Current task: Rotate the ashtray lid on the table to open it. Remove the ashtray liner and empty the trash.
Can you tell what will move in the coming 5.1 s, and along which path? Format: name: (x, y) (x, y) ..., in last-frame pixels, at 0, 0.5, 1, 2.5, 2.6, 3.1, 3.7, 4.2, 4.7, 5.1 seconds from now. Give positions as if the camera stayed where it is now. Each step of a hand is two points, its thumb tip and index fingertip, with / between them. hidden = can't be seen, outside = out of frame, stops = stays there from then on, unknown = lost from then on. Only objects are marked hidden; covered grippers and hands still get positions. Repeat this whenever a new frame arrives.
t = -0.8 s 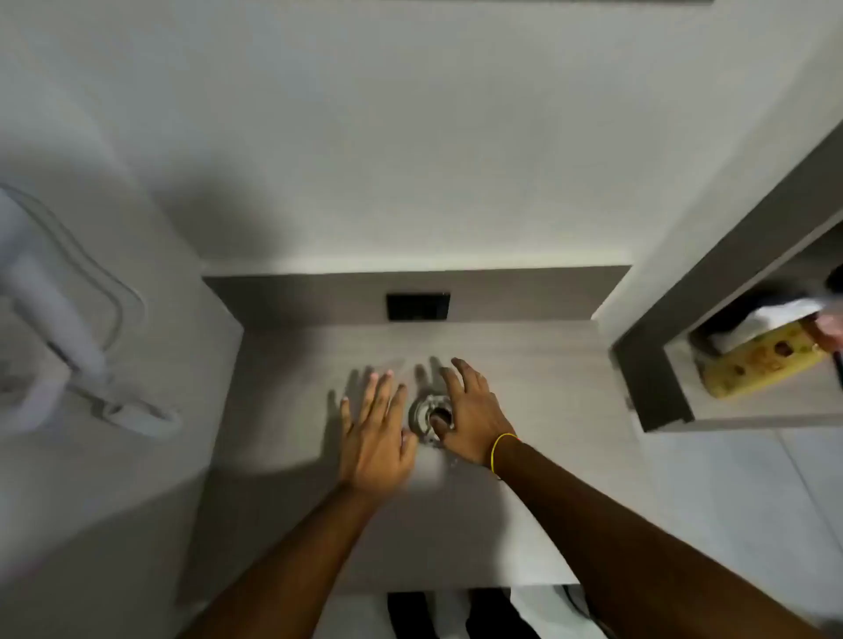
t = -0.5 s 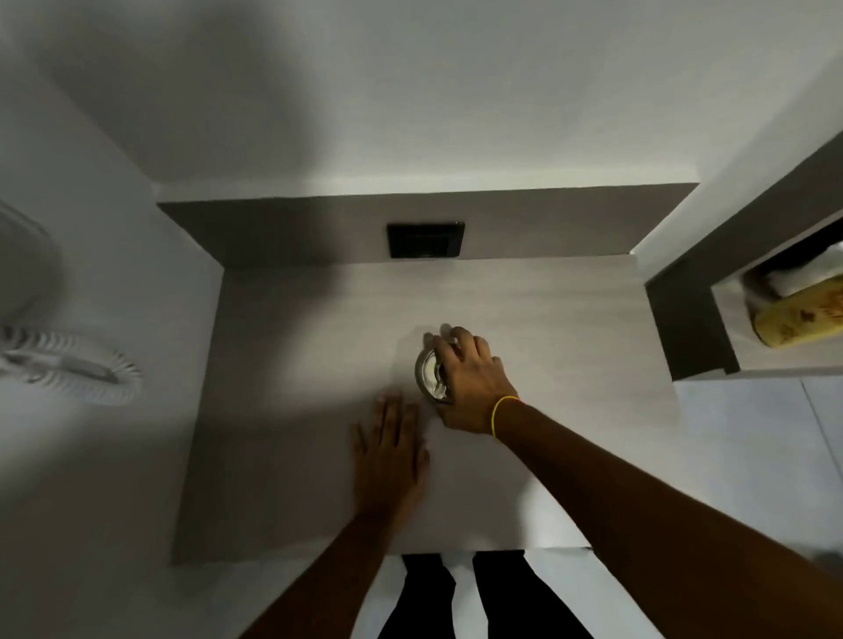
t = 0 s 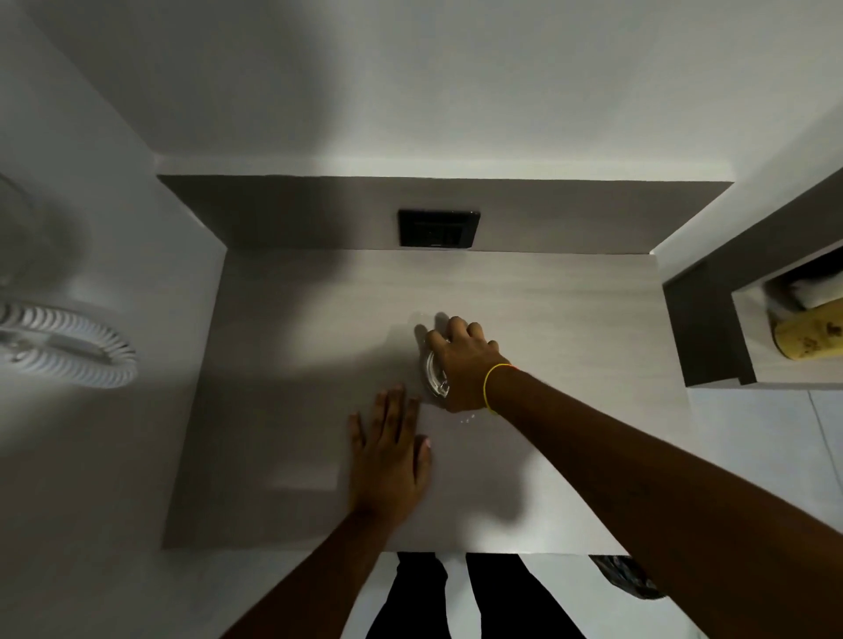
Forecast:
steel ashtray lid with center hole: (449, 370) (463, 359) (528, 371) (539, 374) (540, 376) (546, 380) stops
steel ashtray liner bowl: hidden hidden hidden (459, 383) (459, 383) (458, 383) (590, 416) (786, 598) (680, 539) (665, 532)
left hand: (423, 442)/(411, 402) (424, 444)/(412, 403) (423, 442)/(410, 401) (421, 439)/(408, 400) (420, 439)/(408, 401) (431, 456)/(423, 416) (618, 545)/(636, 528) (607, 550)/(644, 521) stops
right hand: (442, 409)/(432, 335) (460, 402)/(447, 332) (498, 403)/(521, 339) (516, 415)/(531, 345) (517, 413)/(534, 346) (489, 392)/(486, 351) (631, 440)/(635, 402) (806, 628)/outside (698, 557)/(686, 517) (680, 554)/(669, 519)

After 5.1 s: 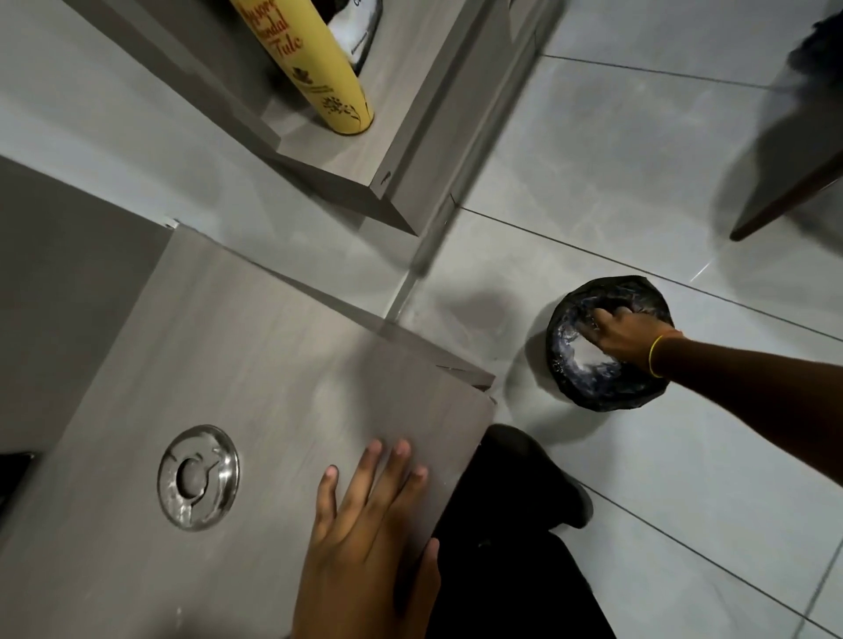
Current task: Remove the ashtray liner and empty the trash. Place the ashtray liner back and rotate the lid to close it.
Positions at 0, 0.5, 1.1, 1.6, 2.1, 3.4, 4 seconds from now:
steel ashtray lid with center hole: (196, 477) (196, 477) (196, 477) (196, 477) (196, 477) (119, 533) (120, 604)
steel ashtray liner bowl: (591, 329) (593, 332) (590, 314) (298, 433) (123, 588) (78, 634) hidden
left hand: (432, 545)/(419, 466) (434, 546)/(419, 468) (434, 544)/(424, 461) (428, 531)/(431, 489) outside/(222, 616) outside outside
right hand: (615, 335)/(576, 319) (609, 331)/(593, 321) (614, 315)/(612, 283) (315, 427)/(298, 429) (123, 562)/(130, 549) (79, 637)/(64, 515) outside/(77, 606)

